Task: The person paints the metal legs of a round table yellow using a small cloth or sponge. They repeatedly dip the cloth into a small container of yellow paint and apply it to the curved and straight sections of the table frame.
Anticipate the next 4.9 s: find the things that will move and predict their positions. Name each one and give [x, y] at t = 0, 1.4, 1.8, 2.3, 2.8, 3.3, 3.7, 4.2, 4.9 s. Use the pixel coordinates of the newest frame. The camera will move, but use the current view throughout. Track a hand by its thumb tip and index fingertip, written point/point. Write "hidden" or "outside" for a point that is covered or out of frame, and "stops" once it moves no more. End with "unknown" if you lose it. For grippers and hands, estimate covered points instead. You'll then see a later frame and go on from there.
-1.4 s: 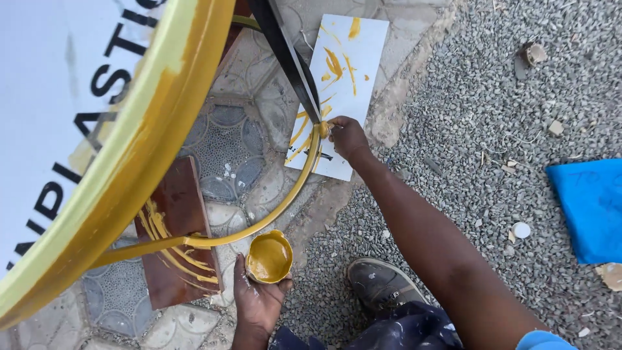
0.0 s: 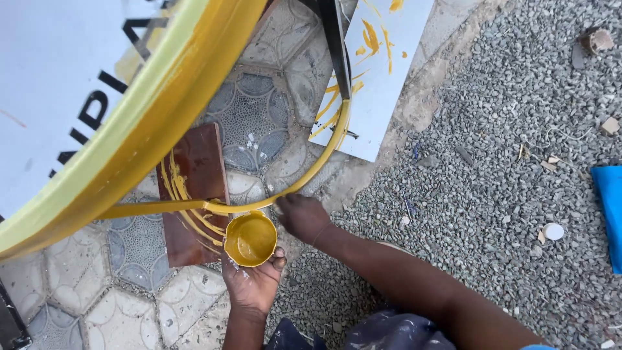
small container of yellow paint: [250, 239] [237, 265] [266, 244] [263, 247] [280, 228] [275, 231] [272, 233] [271, 230] [281, 217]
small paint-soaked sponge: hidden [331, 180] [287, 226] [284, 232] [281, 237] [300, 233] [295, 224] [289, 215] [310, 218]
left hand: [228, 246]/[256, 228] [209, 270]/[237, 249] [220, 246]/[258, 229] [226, 240]/[268, 232] [243, 230]/[282, 222] [236, 227]/[274, 225] [237, 228]/[274, 221] [237, 230]/[271, 227] [247, 219]/[283, 218]
right hand: [279, 214]/[277, 204] [346, 182]/[329, 179] [294, 235]/[279, 220] [271, 250]/[263, 247] [279, 230]/[271, 222] [293, 218]/[288, 215] [271, 234]/[266, 222] [297, 205]/[288, 203] [290, 199]/[296, 205]

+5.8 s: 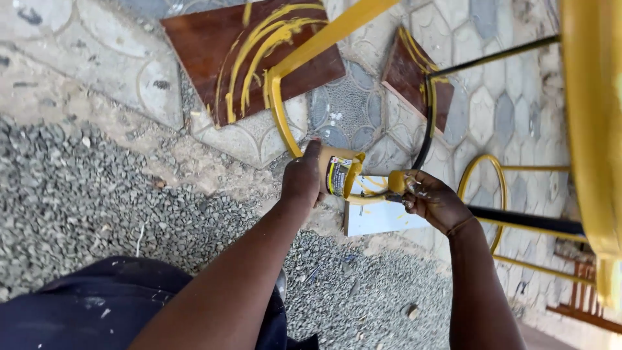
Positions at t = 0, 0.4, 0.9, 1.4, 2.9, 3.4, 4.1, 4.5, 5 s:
small container of yellow paint: [341, 174] [337, 148] [348, 139] [340, 117] [295, 94] [258, 69] [251, 60] [296, 106] [325, 147]
small paint-soaked sponge: [400, 183] [373, 187] [359, 181] [359, 181] [366, 195] [337, 159] [289, 98] [312, 125] [345, 163]
left hand: [321, 143]/[328, 171] [314, 119]/[326, 146] [325, 110]/[337, 139] [314, 81]/[328, 114] [260, 54]/[283, 95] [215, 26]/[250, 71] [204, 13]/[247, 61] [269, 62]/[280, 100] [306, 106]/[314, 143]
right hand: [409, 189]/[399, 175] [379, 191]/[372, 188] [361, 188]/[359, 187] [364, 189]/[359, 190] [365, 194]/[368, 197] [336, 180]/[327, 173] [292, 99]/[282, 89] [342, 184]/[335, 181] [343, 165]/[343, 159]

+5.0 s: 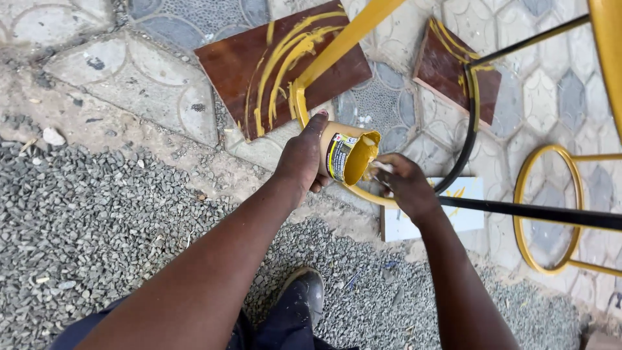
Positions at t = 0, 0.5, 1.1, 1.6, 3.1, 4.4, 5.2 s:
small container of yellow paint: [349, 155] [370, 178] [367, 174] [376, 182] [380, 187] [382, 196] [383, 202]
small paint-soaked sponge: [375, 168] [411, 202] [418, 190] hidden [404, 215] [394, 223] [406, 225]
left hand: [326, 117]/[337, 151] [352, 139]/[358, 175] [347, 135]/[354, 170] [364, 144]/[371, 181] [362, 152]/[365, 184] [369, 159]/[367, 188] [370, 171]/[366, 196]
right hand: [373, 170]/[373, 165] [412, 204]/[419, 199] [422, 200]/[423, 185] [385, 195]/[376, 185] [424, 212]/[409, 199] [399, 221]/[392, 217] [424, 226]/[416, 221]

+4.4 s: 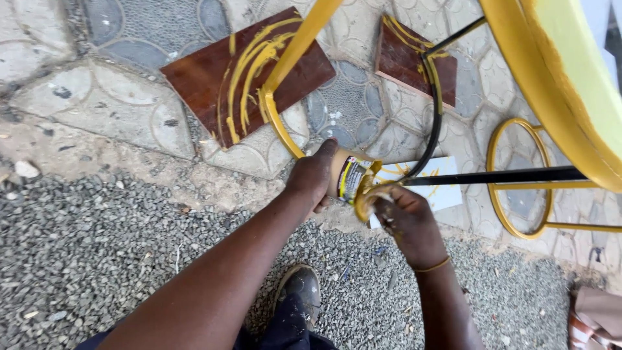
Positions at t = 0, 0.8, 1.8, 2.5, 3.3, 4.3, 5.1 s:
small container of yellow paint: [354, 179] [356, 185] [354, 177] [337, 147] [339, 135] stops
small paint-soaked sponge: [368, 202] [381, 204] [373, 206] [392, 170] hidden [404, 178] [375, 202]
left hand: [335, 145]/[340, 174] [339, 157]/[340, 182] [333, 142]/[335, 176] [318, 155]/[314, 128] [310, 124]/[316, 124] [310, 119]/[318, 128] [312, 117]/[324, 148]
right hand: [372, 199]/[366, 197] [397, 201]/[389, 199] [387, 206]/[378, 203] [388, 169]/[395, 157] [400, 167]/[406, 163] [405, 181]/[406, 174] [385, 199]/[381, 199]

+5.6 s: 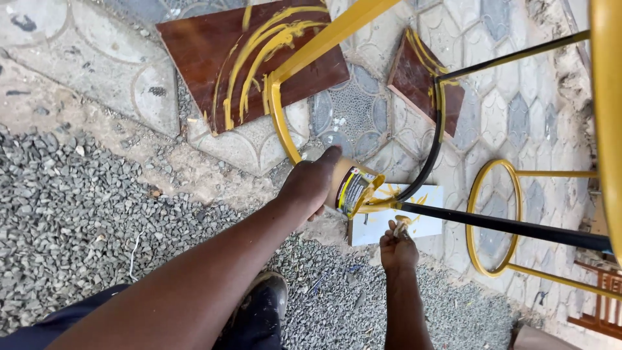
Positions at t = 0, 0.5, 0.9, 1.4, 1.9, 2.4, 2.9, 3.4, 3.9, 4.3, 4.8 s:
small container of yellow paint: [354, 188] [361, 236] [371, 254] [361, 263] [397, 231] [399, 231] [399, 232] [393, 226] [397, 233] [403, 232] [399, 241]
small paint-soaked sponge: [401, 225] [400, 215] [486, 238] [402, 249] [418, 226] [496, 244] [486, 243] [592, 269] [597, 265] [473, 239] [479, 239]
left hand: [338, 154]/[335, 185] [352, 194]/[349, 232] [372, 216]/[362, 251] [360, 234]/[359, 260] [407, 214]/[395, 226] [408, 214]/[397, 227] [406, 213]/[399, 227] [397, 206]/[393, 221] [399, 212]/[397, 229] [406, 212]/[402, 226] [398, 220]/[398, 236]
right hand: [401, 229]/[397, 222] [402, 220]/[402, 220] [476, 244]/[473, 246] [397, 251]/[399, 246] [417, 227]/[420, 221] [502, 245]/[493, 236] [488, 241]/[488, 237] [590, 265]/[593, 271] [600, 265]/[593, 259] [472, 238]/[471, 237] [475, 245]/[479, 237]

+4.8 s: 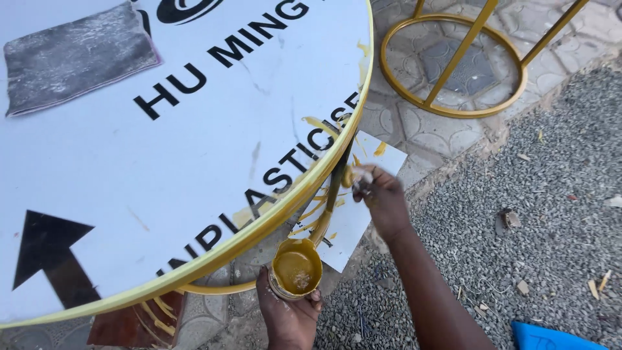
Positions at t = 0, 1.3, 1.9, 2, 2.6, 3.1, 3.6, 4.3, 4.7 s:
small container of yellow paint: [295, 269] [282, 277] [271, 279] [272, 279] [280, 273] [285, 271] [285, 270] [279, 282] [286, 277]
small paint-soaked sponge: [355, 176] [323, 232] [308, 247] [307, 248] [292, 264] [313, 262] [306, 267] [333, 245] [379, 142]
left hand: [264, 269]/[298, 262] [244, 278]/[276, 271] [241, 275]/[283, 266] [241, 276]/[282, 266] [244, 275]/[282, 275] [247, 274]/[282, 277] [245, 274]/[281, 272] [243, 278]/[274, 290] [249, 275]/[285, 277]
right hand: [360, 182]/[351, 177] [321, 239]/[320, 226] [278, 288]/[272, 284] [280, 287]/[273, 283] [314, 260]/[299, 254] [307, 240]/[305, 244] [302, 249]/[301, 254] [344, 236]/[337, 244] [366, 148]/[375, 139]

